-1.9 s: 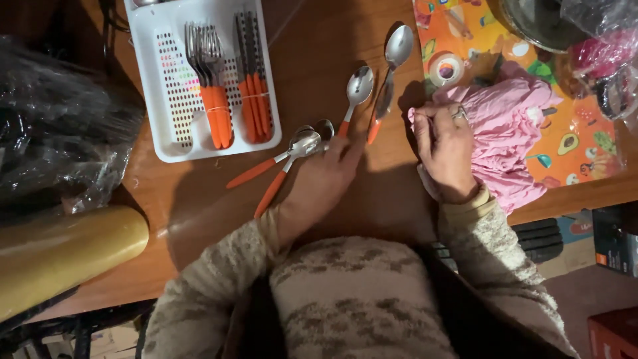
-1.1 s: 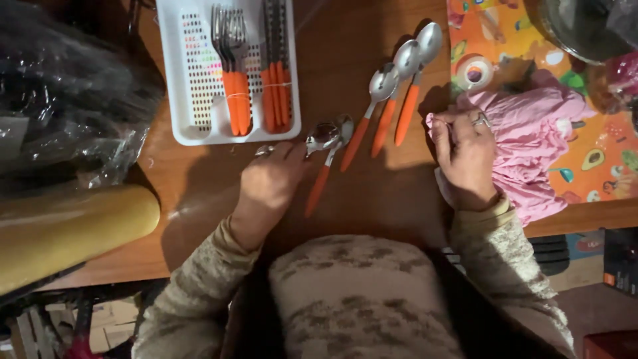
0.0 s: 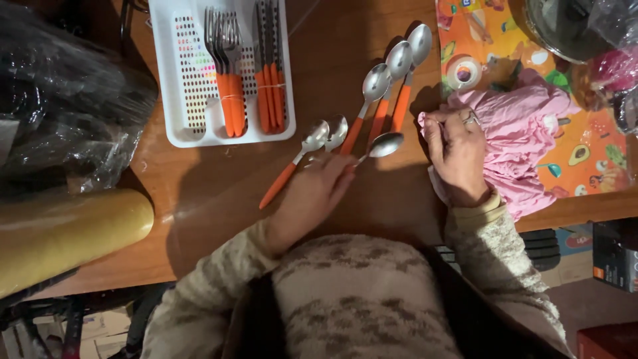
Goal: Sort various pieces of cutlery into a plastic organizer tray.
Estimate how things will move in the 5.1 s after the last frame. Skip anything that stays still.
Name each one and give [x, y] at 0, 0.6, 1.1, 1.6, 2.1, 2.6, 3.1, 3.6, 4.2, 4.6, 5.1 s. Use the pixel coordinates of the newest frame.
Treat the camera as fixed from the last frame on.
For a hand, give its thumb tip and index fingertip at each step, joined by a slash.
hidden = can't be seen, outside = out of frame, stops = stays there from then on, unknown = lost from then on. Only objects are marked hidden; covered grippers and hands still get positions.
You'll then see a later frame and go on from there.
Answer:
pink cloth: [510, 138] [509, 137] [503, 136] [502, 136] [506, 135] [513, 136] [512, 136] [509, 136] [498, 134] [498, 134] [493, 132]
orange-handled spoon: [351, 166] [375, 152] [379, 155] [377, 157] [380, 158] [372, 157] [373, 160] [377, 167] [379, 163] stops
left hand: [349, 175]/[350, 162] [363, 172]/[375, 152] [374, 172]/[382, 154] [372, 173]/[381, 156] [371, 173]/[381, 154] [367, 171]/[367, 156] [357, 173]/[375, 156] [377, 178]/[374, 166] [381, 170]/[373, 162] [380, 173]/[374, 158] [375, 169]/[374, 160]
right hand: [429, 120]/[432, 116] [427, 122]/[430, 118] [411, 134]/[413, 125] [417, 128]/[422, 121] [412, 144]/[417, 139] [437, 120]/[441, 115] [430, 124]/[435, 120] [421, 128]/[425, 126] [409, 152]/[406, 142] [408, 156]/[400, 149] [408, 150]/[399, 145]

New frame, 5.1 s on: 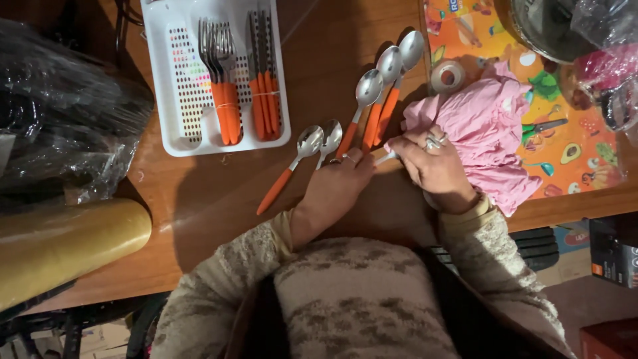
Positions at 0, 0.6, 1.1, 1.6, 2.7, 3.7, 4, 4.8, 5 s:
orange-handled spoon: [372, 165] [370, 166] [362, 161] [372, 161] [351, 137] [367, 109] stops
orange-handled spoon: [289, 170] [289, 170] [289, 170] [289, 170] [289, 170] [287, 172] [288, 173] [378, 163] [383, 163]
left hand: [369, 172]/[367, 163] [372, 174]/[366, 165] [364, 169]/[360, 162] [374, 168]/[368, 160] [336, 160]/[347, 138] [287, 174]/[278, 167] [290, 179]/[280, 174] [376, 176]/[380, 154] [383, 177]/[387, 153]
right hand: [401, 152]/[392, 147] [407, 143]/[401, 136] [412, 145]/[409, 139] [391, 164]/[383, 155] [427, 130]/[427, 122] [420, 132]/[421, 124] [419, 131]/[419, 122] [412, 131]/[416, 124] [408, 137]/[409, 132]

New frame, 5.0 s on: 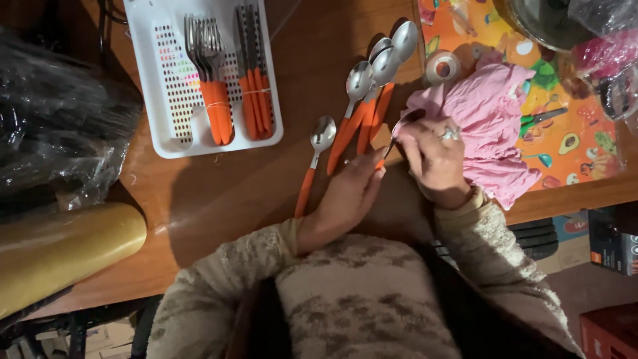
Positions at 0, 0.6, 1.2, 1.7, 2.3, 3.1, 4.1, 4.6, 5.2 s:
orange-handled spoon: [382, 160] [383, 166] [378, 158] [379, 164] [369, 155] [371, 159] [361, 157] [368, 166] [365, 168]
left hand: [381, 173]/[385, 149] [382, 178]/[387, 154] [373, 173]/[379, 153] [376, 176]/[382, 155] [368, 166]/[373, 142] [371, 170]/[374, 147] [359, 169]/[357, 159] [368, 174]/[363, 167] [361, 177]/[361, 164]
right hand: [406, 132]/[407, 128] [402, 141]/[407, 138] [418, 133]/[425, 130] [410, 130]/[414, 123] [395, 151]/[393, 145] [398, 142]/[400, 135] [406, 144]/[407, 138] [404, 140]/[405, 135] [414, 131]/[416, 126]

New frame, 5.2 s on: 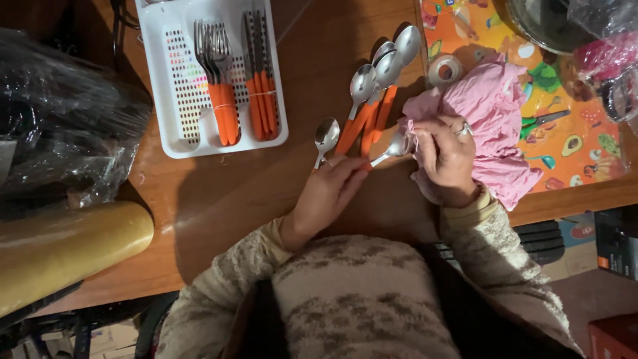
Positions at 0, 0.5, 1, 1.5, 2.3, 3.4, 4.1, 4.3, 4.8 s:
orange-handled spoon: [368, 166] [369, 159] [357, 123] [365, 115] stops
orange-handled spoon: [315, 171] [315, 171] [315, 171] [315, 171] [311, 167] [386, 161] [383, 161] [381, 160] [380, 156]
left hand: [364, 175]/[364, 162] [363, 168]/[364, 158] [337, 151]/[349, 124] [337, 147]/[327, 124] [310, 176]/[298, 169] [381, 177]/[383, 157] [378, 176]/[382, 157] [375, 176]/[378, 155] [374, 173]/[375, 152]
right hand: [417, 129]/[419, 125] [399, 148]/[404, 142] [423, 124]/[423, 119] [420, 127]/[420, 122] [418, 129]/[418, 122] [402, 140]/[405, 134] [404, 140]/[405, 134] [414, 129]/[417, 123] [414, 129]/[421, 124]

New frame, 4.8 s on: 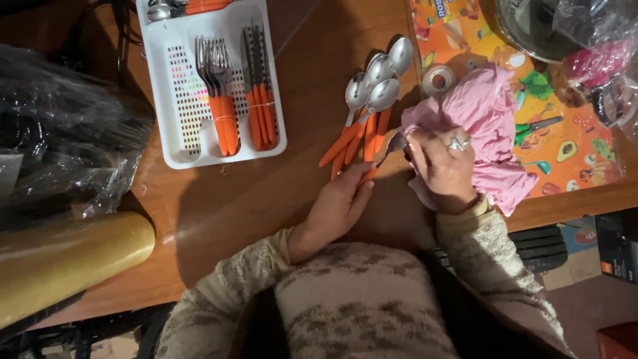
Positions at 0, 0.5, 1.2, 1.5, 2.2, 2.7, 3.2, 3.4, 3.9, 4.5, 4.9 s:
white plastic cutlery tray: [212, 76] [212, 76] [212, 76] [212, 76] [212, 76] [212, 76] [212, 76] [212, 76] [212, 76] [212, 76] [224, 82]
pink cloth: [476, 132] [476, 134] [477, 136] [476, 135] [475, 136] [468, 167] [525, 158] [535, 158] [540, 151] stops
orange-handled spoon: [357, 124] [357, 124] [357, 124] [357, 124] [357, 124] [357, 124] [357, 124] [357, 124] [357, 124] [357, 124] [369, 130]
orange-handled spoon: [375, 169] [373, 166] [366, 171] [368, 169] [361, 167] [289, 192] [280, 204] [283, 200] [300, 179] [319, 155] [321, 157]
left hand: [370, 185]/[370, 164] [371, 182]/[370, 165] [361, 182]/[358, 174] [368, 179]/[360, 174] [355, 178]/[354, 167] [286, 202]/[285, 190] [281, 218]/[280, 204] [286, 216]/[289, 201] [298, 198]/[302, 182] [308, 187]/[304, 161] [262, 180]/[249, 160]
right hand: [408, 142]/[414, 137] [395, 152]/[397, 145] [419, 139]/[421, 131] [404, 153]/[404, 145] [402, 153]/[405, 146] [408, 154]/[441, 120] [519, 146]/[541, 129] [527, 145]/[542, 127] [367, 170]/[366, 151] [347, 187]/[338, 168] [329, 212]/[314, 185]

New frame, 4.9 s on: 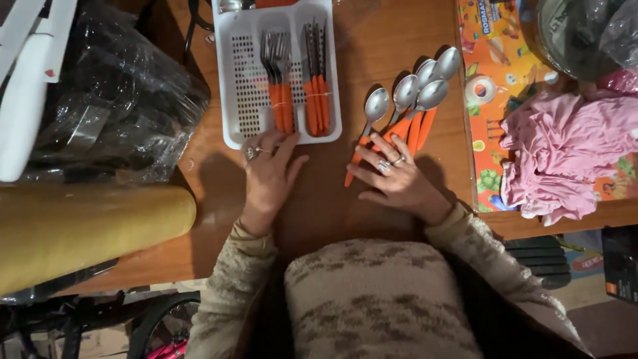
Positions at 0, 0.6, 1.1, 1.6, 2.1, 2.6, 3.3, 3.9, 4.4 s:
white plastic cutlery tray: [276, 62] [307, 124] [341, 119] stops
orange-handled spoon: [418, 113] [425, 114] [434, 111] stops
orange-handled spoon: [407, 115] [423, 116] [433, 114] stops
orange-handled spoon: [404, 124] [432, 119] [447, 123] stops
orange-handled spoon: [363, 140] [411, 132] [420, 132] [419, 135] [367, 157] [313, 153] [307, 152] stops
orange-handled spoon: [390, 126] [412, 125] [424, 129] [424, 129] [424, 129] [424, 129] [426, 123] [426, 128] [373, 148]
orange-handled spoon: [434, 102] [447, 102] [454, 99] stops
left hand: [304, 157]/[296, 134] [331, 211]/[348, 197] [357, 211]/[373, 198] [304, 177]/[305, 163] [323, 175]/[315, 153] [299, 129]/[289, 126] [309, 141]/[301, 119] [315, 150]/[301, 117] [312, 135]/[296, 113]
right hand: [360, 197]/[351, 168] [398, 181]/[400, 166] [420, 157]/[435, 154] [419, 162]/[436, 151] [379, 190]/[383, 172] [335, 206]/[336, 182] [432, 134]/[438, 126] [426, 143]/[438, 134] [376, 167]/[384, 152]

